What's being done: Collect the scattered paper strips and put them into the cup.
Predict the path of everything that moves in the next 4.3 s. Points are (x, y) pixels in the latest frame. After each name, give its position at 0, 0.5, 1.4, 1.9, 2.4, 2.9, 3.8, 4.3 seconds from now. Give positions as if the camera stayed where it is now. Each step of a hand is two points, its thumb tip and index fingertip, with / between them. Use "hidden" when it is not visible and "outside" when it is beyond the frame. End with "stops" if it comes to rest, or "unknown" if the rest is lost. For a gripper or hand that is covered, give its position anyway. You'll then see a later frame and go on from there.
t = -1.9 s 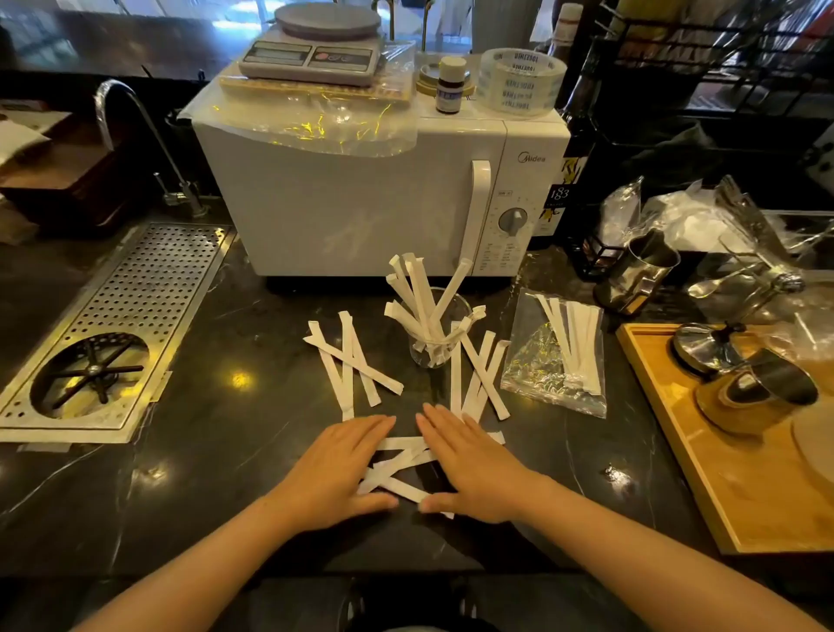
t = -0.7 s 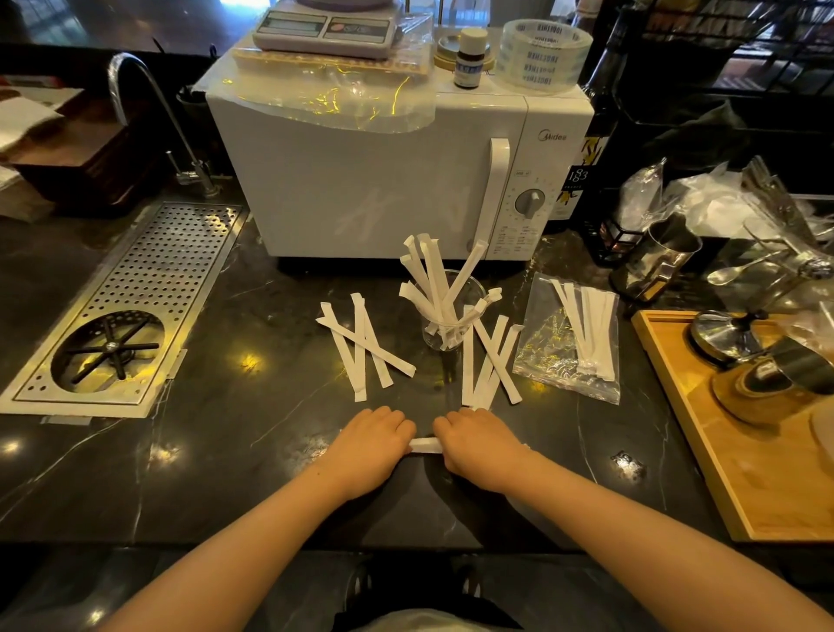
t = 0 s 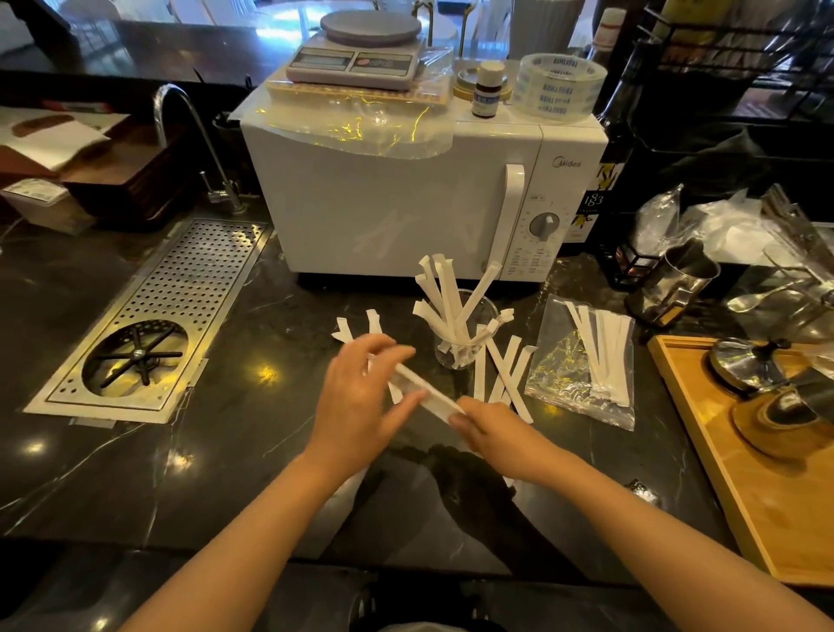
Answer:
bunch of white paper strips: (427, 395) (401, 377) (385, 377) (392, 381) (419, 378) (435, 372) (394, 334) (327, 366)
small bunch of white paper strips: (503, 375) (503, 375) (503, 375) (497, 384) (503, 383) (518, 370) (428, 323) (348, 377)
left hand: (425, 388)/(410, 347) (433, 365)/(454, 367) (402, 349)/(397, 387) (415, 361)/(401, 394) (442, 361)/(427, 393) (455, 356)/(443, 389) (429, 332)/(432, 320) (356, 354)/(360, 349)
right hand: (445, 412)/(451, 431) (401, 389)/(398, 425) (503, 367)/(514, 370) (461, 380)/(500, 383) (500, 389)/(502, 386) (525, 388)/(523, 391) (413, 348)/(407, 367) (335, 374)/(325, 374)

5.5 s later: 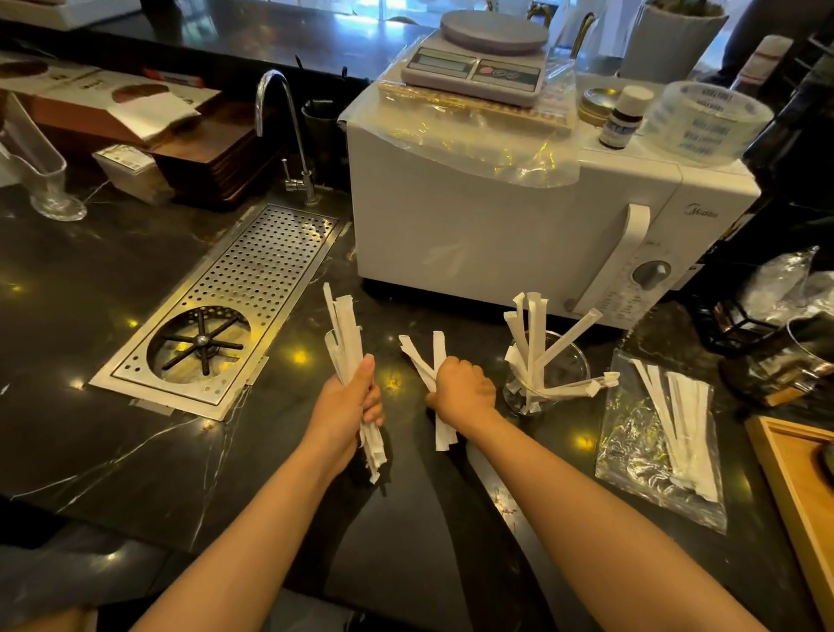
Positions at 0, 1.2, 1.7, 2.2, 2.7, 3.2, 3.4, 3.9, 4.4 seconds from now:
bunch of white paper strips: (353, 382) (413, 364) (424, 363) (507, 391) (513, 428) (506, 407) (559, 361) (616, 311) (582, 344)
left hand: (371, 354)/(372, 383) (445, 367)/(443, 348) (443, 346)/(452, 358) (530, 398)/(553, 402) (546, 444)/(562, 438) (509, 413)/(529, 409) (554, 364)/(588, 368) (630, 296)/(645, 300) (598, 323)/(598, 322)
right hand: (433, 390)/(449, 369) (415, 365)/(399, 360) (441, 377)/(440, 359) (470, 394)/(482, 378) (471, 430)/(481, 399) (485, 387)/(487, 372) (532, 334)/(528, 315) (596, 266)/(592, 243) (570, 306)/(576, 276)

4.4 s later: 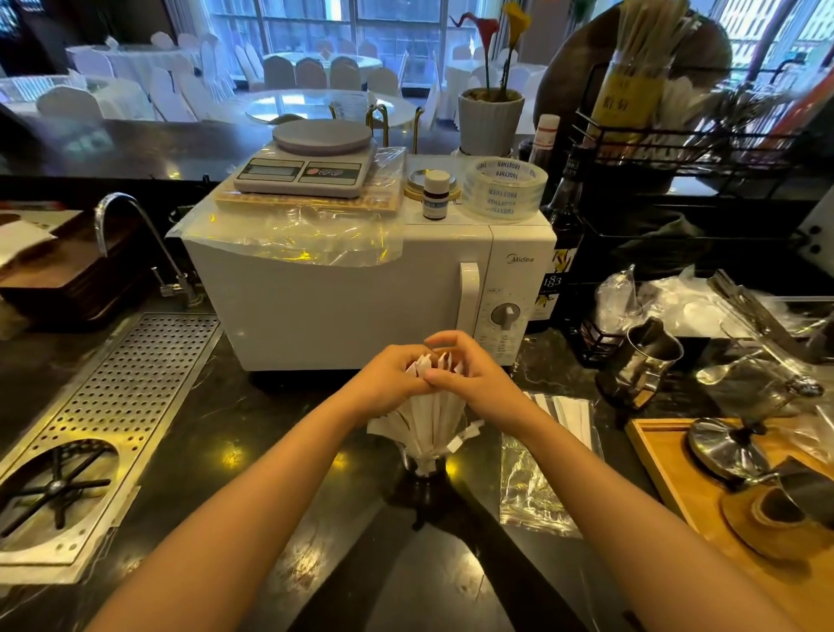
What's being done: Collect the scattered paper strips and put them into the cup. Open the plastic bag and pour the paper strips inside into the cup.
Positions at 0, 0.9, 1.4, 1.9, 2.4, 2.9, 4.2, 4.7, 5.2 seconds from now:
clear plastic zip bag: (549, 465) (549, 465) (549, 465) (549, 465) (549, 465) (555, 455) (578, 501) (577, 484) (582, 480)
bundle of flat white paper strips: (571, 424) (571, 424) (571, 424) (571, 424) (571, 424) (580, 448) (577, 505) (571, 498) (582, 496)
left hand: (449, 377)/(452, 375) (430, 378)/(432, 345) (444, 347)/(445, 305) (600, 433)/(604, 367) (561, 539)/(558, 487) (568, 520)/(552, 506) (616, 411)/(625, 429) (595, 416)/(598, 446) (596, 405)/(600, 449)
right hand: (420, 367)/(420, 338) (426, 387)/(429, 345) (443, 364)/(456, 312) (568, 420)/(597, 359) (583, 536)/(588, 466) (592, 530)/(584, 512) (599, 386)/(594, 419) (587, 402)/(586, 434) (593, 412)/(588, 443)

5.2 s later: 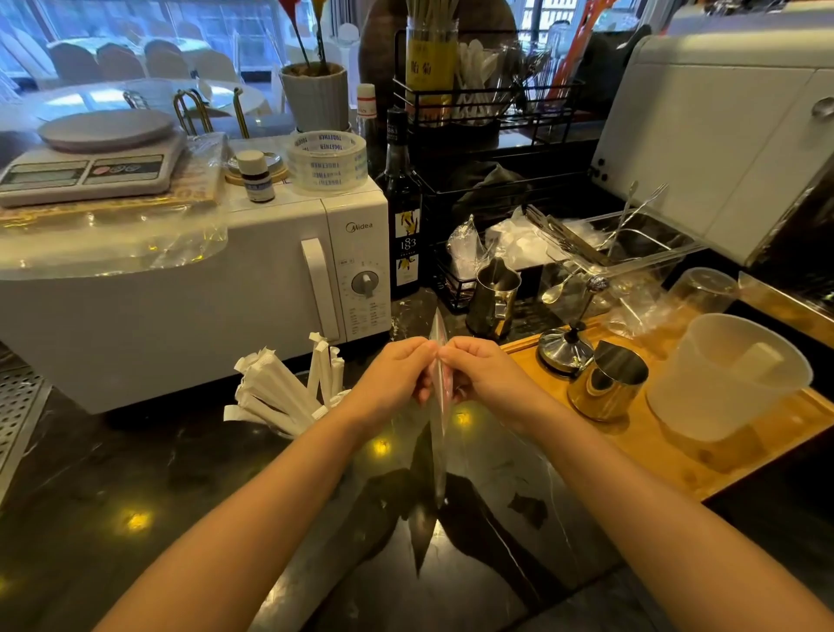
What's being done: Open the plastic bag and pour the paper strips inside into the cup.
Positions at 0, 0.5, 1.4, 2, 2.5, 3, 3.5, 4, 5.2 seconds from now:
clear plastic zip bag: (439, 407) (447, 400) (452, 423) (455, 413) (464, 399) (457, 431) (346, 345) (288, 276) (270, 310)
bundle of flat white paper strips: (439, 420) (448, 409) (452, 408) (453, 428) (468, 406) (435, 362) (363, 325) (284, 262) (302, 373)
left hand: (437, 340)/(443, 375) (448, 347)/(461, 373) (425, 362)/(419, 386) (443, 345)/(428, 350) (511, 324)/(514, 331) (526, 459)/(531, 440) (308, 301)/(327, 311) (261, 237)/(286, 226) (277, 306)/(271, 242)
right hand: (436, 346)/(433, 373) (447, 351)/(442, 375) (474, 365)/(487, 387) (519, 411)/(535, 416) (534, 336)/(463, 378) (431, 391)/(426, 397) (351, 320)/(336, 299) (265, 251)/(255, 204) (264, 311)/(250, 246)

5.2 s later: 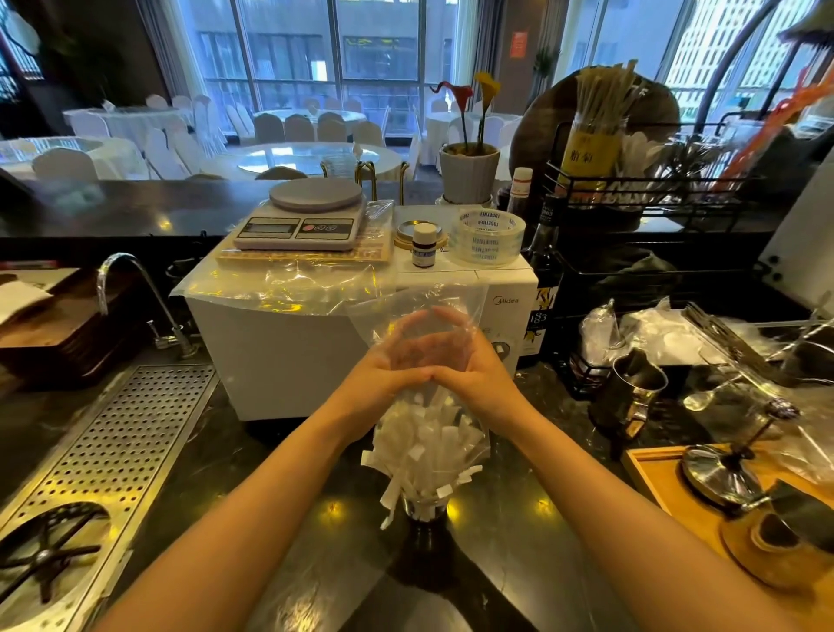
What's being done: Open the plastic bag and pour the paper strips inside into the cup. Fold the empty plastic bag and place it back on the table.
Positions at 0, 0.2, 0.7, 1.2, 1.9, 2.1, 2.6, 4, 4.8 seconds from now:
clear plastic zip bag: (425, 371) (422, 372) (422, 361) (408, 306) (328, 407) (286, 462) (276, 539) (285, 525) (371, 441)
left hand: (435, 370)/(444, 312) (416, 394)/(444, 324) (414, 356)/(433, 329) (377, 296)/(399, 285) (281, 356)/(311, 349) (249, 431)/(281, 426) (239, 507)/(268, 501) (246, 491)/(274, 486) (324, 401)/(357, 398)
right hand: (419, 371)/(421, 311) (421, 379)/(417, 316) (432, 343)/(429, 290) (443, 305)/(449, 300) (403, 402)/(404, 401) (422, 486)/(412, 495) (363, 512)/(367, 520) (433, 394)/(437, 410) (445, 382)/(453, 357)

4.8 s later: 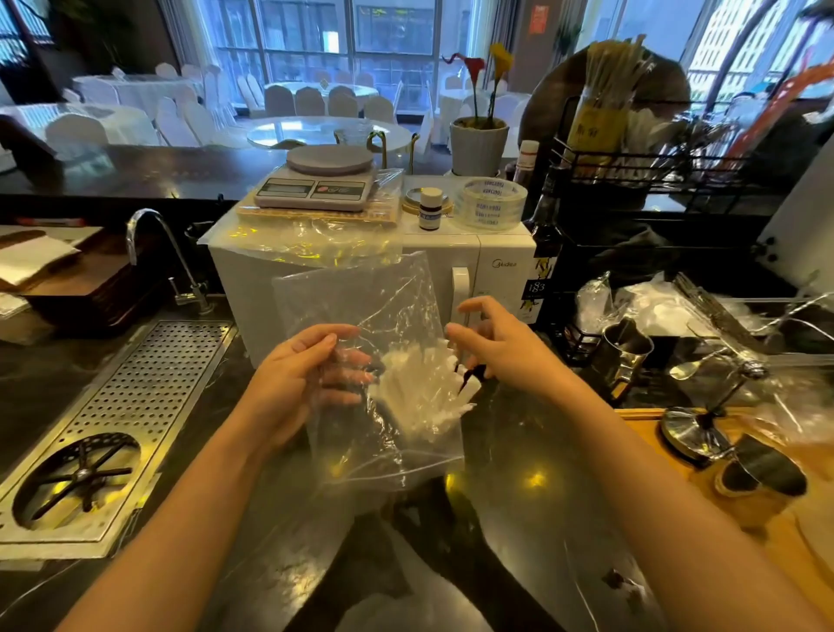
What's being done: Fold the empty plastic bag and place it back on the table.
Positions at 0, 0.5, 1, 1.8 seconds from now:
clear plastic zip bag: (375, 371) (555, 335) (557, 393) (538, 424)
left hand: (335, 336)/(364, 333) (522, 303)/(501, 272) (543, 416)/(543, 402) (544, 448)/(523, 412)
right hand: (442, 324)/(451, 307) (599, 340)/(621, 334) (600, 403)/(591, 402) (555, 436)/(556, 414)

